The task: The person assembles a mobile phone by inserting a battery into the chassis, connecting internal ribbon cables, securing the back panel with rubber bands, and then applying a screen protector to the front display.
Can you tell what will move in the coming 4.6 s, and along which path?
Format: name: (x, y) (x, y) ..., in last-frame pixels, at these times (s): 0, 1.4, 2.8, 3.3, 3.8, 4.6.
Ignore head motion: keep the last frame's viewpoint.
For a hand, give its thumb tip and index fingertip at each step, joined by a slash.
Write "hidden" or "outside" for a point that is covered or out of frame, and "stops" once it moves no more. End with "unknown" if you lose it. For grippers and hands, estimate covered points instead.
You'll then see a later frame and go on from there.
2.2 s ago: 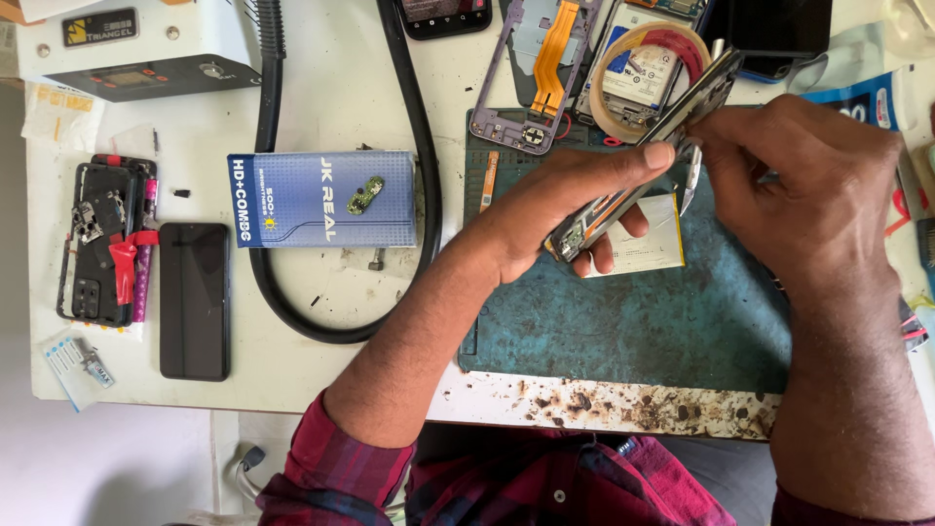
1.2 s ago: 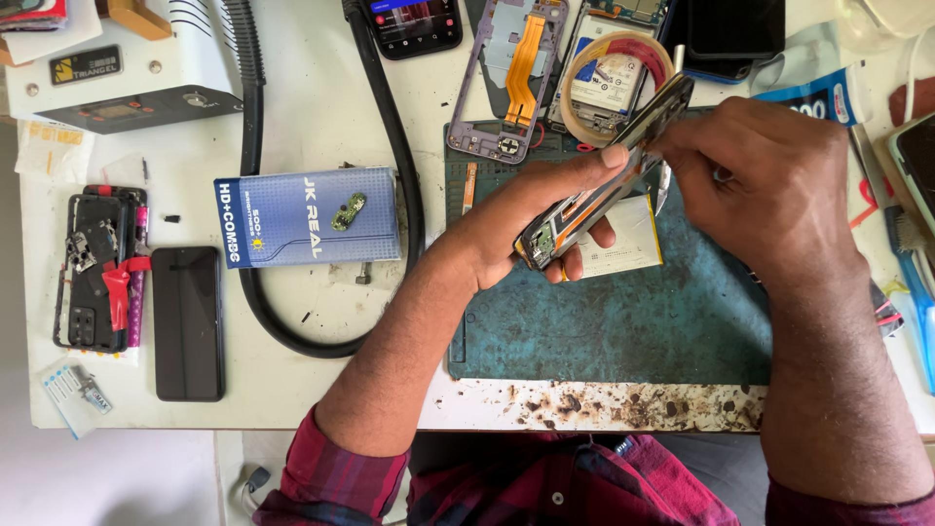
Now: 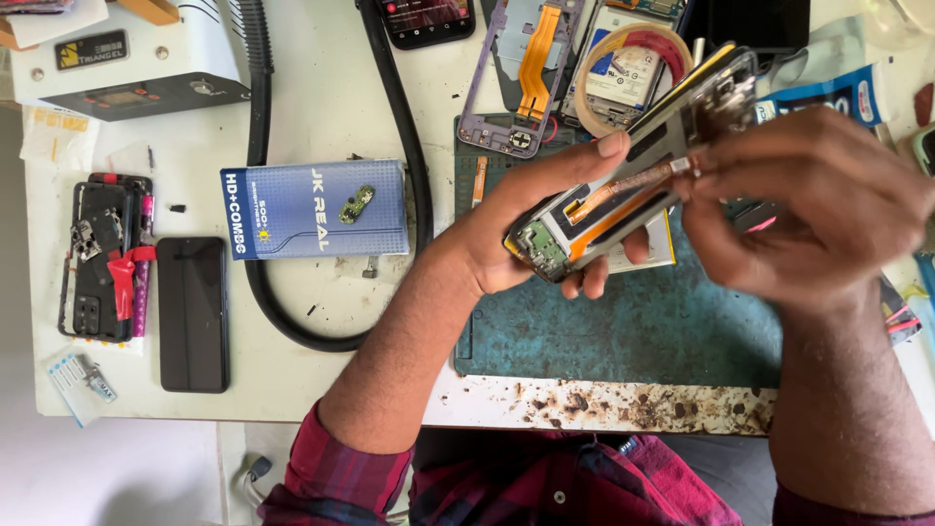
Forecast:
phone chassis: (637, 168) (676, 193) (649, 167) (576, 117) (574, 119) (654, 70)
yellow-backed display panel: (636, 124) (669, 161) hidden hidden (534, 109) (575, 89)
left hand: (600, 138)/(653, 195) (620, 190)/(639, 251) (578, 174)/(648, 211) (526, 131)/(620, 115) (551, 153)/(621, 120) (615, 205)/(553, 28)
right hand: (706, 180)/(706, 167) (633, 266)/(634, 293) (659, 231)/(703, 190) (582, 239)/(612, 193) (552, 256)/(578, 180) (620, 201)/(658, 122)

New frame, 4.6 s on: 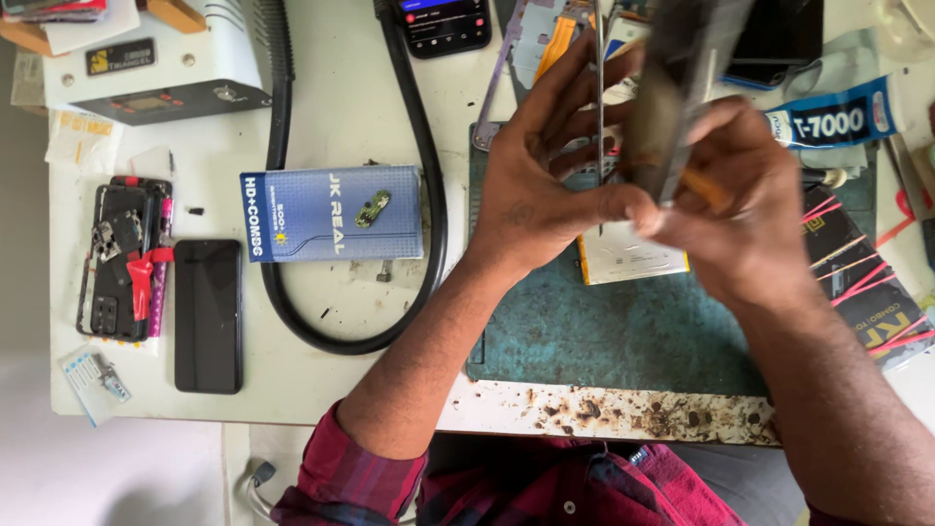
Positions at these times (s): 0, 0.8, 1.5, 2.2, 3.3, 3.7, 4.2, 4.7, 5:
phone chassis: (679, 88) (573, 132) (540, 140) (598, 135) (641, 166) (656, 168) (671, 176) (716, 167) outside
yellow-backed display panel: (600, 102) (461, 82) (450, 76) (527, 63) (557, 90) (536, 90) (538, 97) (488, 75) (399, 64)
white phone battery: (633, 248) (633, 248) (788, 137) (638, 177) (649, 202) (670, 191) (692, 191) (741, 180) (799, 5)
left hand: (638, 216)/(579, 43) (511, 146)/(553, 32) (461, 133)/(560, 35) (548, 163)/(577, 76) (584, 163)/(617, 96) (568, 115)/(608, 35) (569, 121)/(623, 55) (509, 80)/outside (418, 54)/outside
right hand: (640, 213)/(680, 138) (635, 279)/(701, 84) (793, 150)/(744, 117) (663, 186)/(673, 126) (656, 183)/(665, 108) (710, 124)/(670, 93) (705, 130)/(660, 83) (757, 102)/(733, 84) outside

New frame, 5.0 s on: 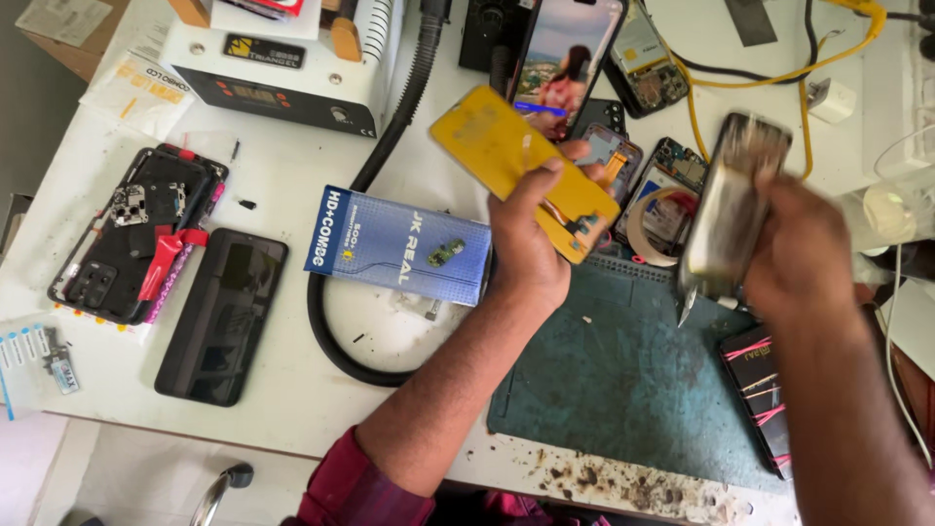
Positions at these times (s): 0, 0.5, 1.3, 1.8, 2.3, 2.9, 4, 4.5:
phone chassis: (735, 205) (683, 43) (699, 94) stops
yellow-backed display panel: (523, 171) (605, 186) (701, 293) (689, 352) (672, 357) (661, 327) (703, 304) (663, 320)
white phone battery: (728, 226) (684, 53) (704, 94) stops
blue JK Real box: (399, 245) (399, 245) (399, 245) (399, 245) (399, 245) (442, 261) (602, 322) (606, 329)
small green circuit board: (444, 251) (444, 251) (444, 251) (524, 264) hidden hidden hidden hidden
left hand: (554, 171)/(548, 128) (619, 172)/(648, 169) (724, 276)/(700, 315) (517, 260)/(509, 245) (619, 346)/(621, 311) (475, 324)/(528, 223) (631, 372)/(652, 273) (634, 375)/(645, 275)
right hand: (773, 181)/(754, 169) (703, 40)/(715, 15) (750, 246)/(751, 214) (724, 309)/(717, 284) (698, 311)/(691, 284) (731, 306)/(729, 264) (749, 300)/(765, 285) (743, 317)/(670, 307)

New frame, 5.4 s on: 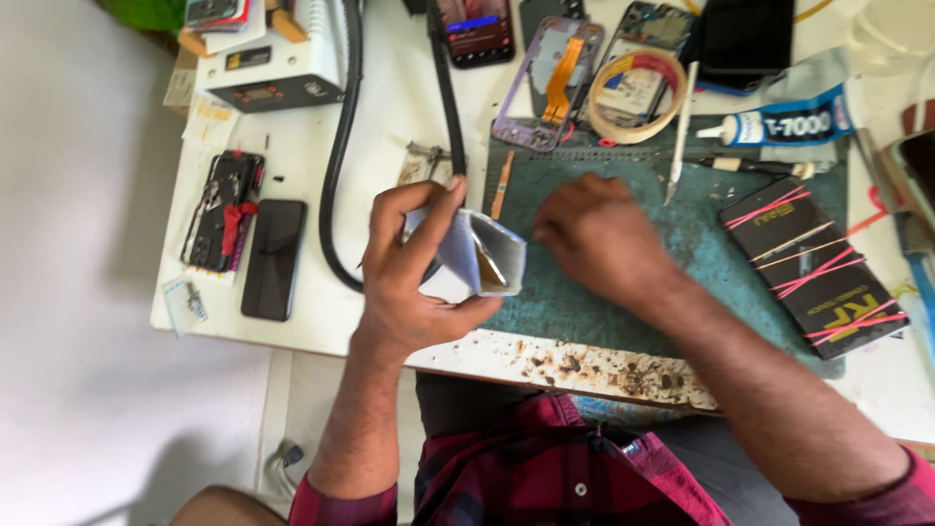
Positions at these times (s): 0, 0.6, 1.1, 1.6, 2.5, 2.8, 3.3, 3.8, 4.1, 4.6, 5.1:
blue JK Real box: (470, 251) (539, 260) (539, 271) (483, 258) outside (189, 19) (238, 1) stops
lilac phone with banded black card: (812, 267) (812, 267) (812, 267) (812, 267) (812, 267) (812, 267) (812, 267) (812, 267) (812, 267) (814, 253) (762, 262)
left hand: (499, 279)/(457, 187) (581, 269)/(503, 215) (603, 307)/(509, 206) (492, 208)/(493, 146) outside/(96, 1) (168, 46)/(109, 45) (520, 144)/(590, 100) (809, 360)/(856, 223) (743, 176)/(746, 108) (662, 170)/(674, 125) (732, 299)/(779, 220)
right hand: (540, 237)/(542, 224) (599, 312)/(626, 314) (550, 304)/(591, 227) (594, 225)/(599, 157) (559, 234)/(555, 202) (552, 238)/(550, 204) (537, 272)/(550, 218) (782, 206)/(702, 153) (742, 314)/(651, 256) (786, 298)/(883, 224) (793, 308)/(811, 245)

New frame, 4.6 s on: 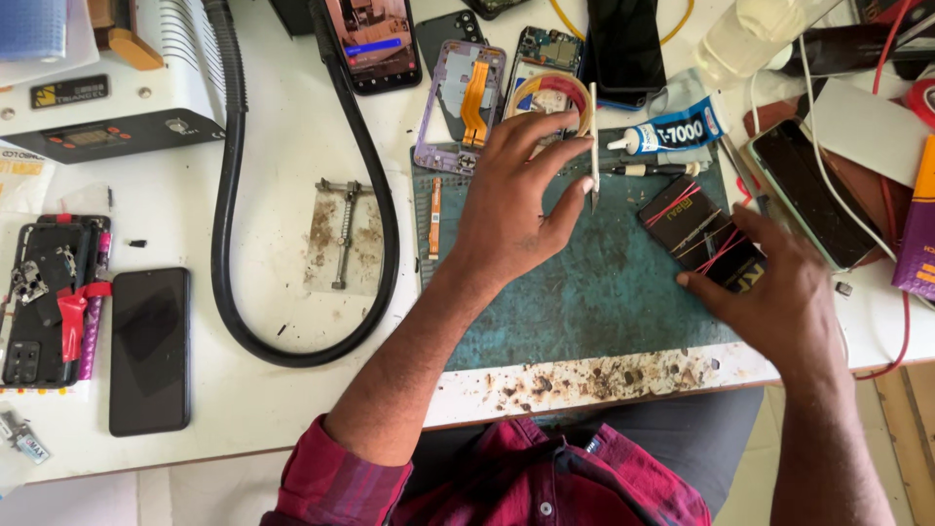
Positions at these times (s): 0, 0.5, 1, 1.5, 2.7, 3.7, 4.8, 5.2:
lilac phone with banded black card: (706, 241) (677, 258) (593, 282) (567, 285) (560, 264) (555, 258) (572, 257) (571, 262)
left hand: (582, 186)/(588, 145) (665, 297)/(699, 226) (565, 292)/(551, 280) (535, 291)/(531, 282) (523, 271)/(488, 222) (531, 287)/(524, 267) (517, 278)/(523, 266) (518, 284)/(518, 264)
right hand: (687, 279)/(743, 208) (704, 292)/(703, 235) (602, 297)/(618, 277) (591, 294)/(599, 285) (618, 272)/(624, 254) (596, 280)/(615, 274) (619, 265)/(640, 257) (620, 268)/(638, 266)

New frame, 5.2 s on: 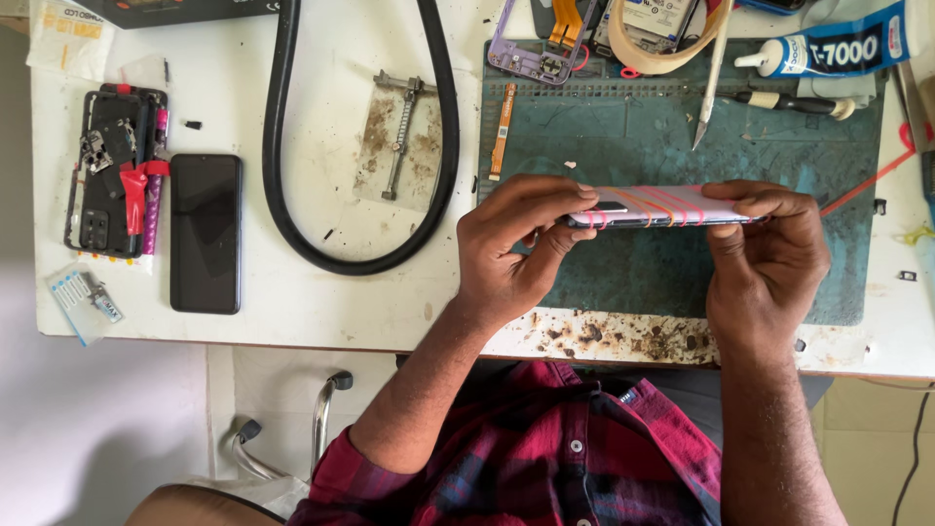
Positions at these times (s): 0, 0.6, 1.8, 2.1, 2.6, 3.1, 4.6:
lilac phone with banded black card: (657, 206) (667, 208) (571, 214) (589, 217) (574, 203) (517, 192) (575, 228)
pink rubber band: hidden hidden (559, 303) (581, 307) (578, 321) (709, 234) (720, 194)
left hand: (582, 223)/(589, 200) (590, 223)/(588, 214) (578, 157)/(631, 172) (623, 171)/(629, 168) (616, 168)/(595, 131) (462, 132)/(542, 115) (596, 179)/(608, 160)
right hand: (718, 217)/(743, 218) (722, 218)/(754, 214) (578, 290)/(583, 281) (592, 295)/(608, 281) (567, 338)/(590, 336) (733, 239)/(734, 236) (604, 261)/(609, 238)

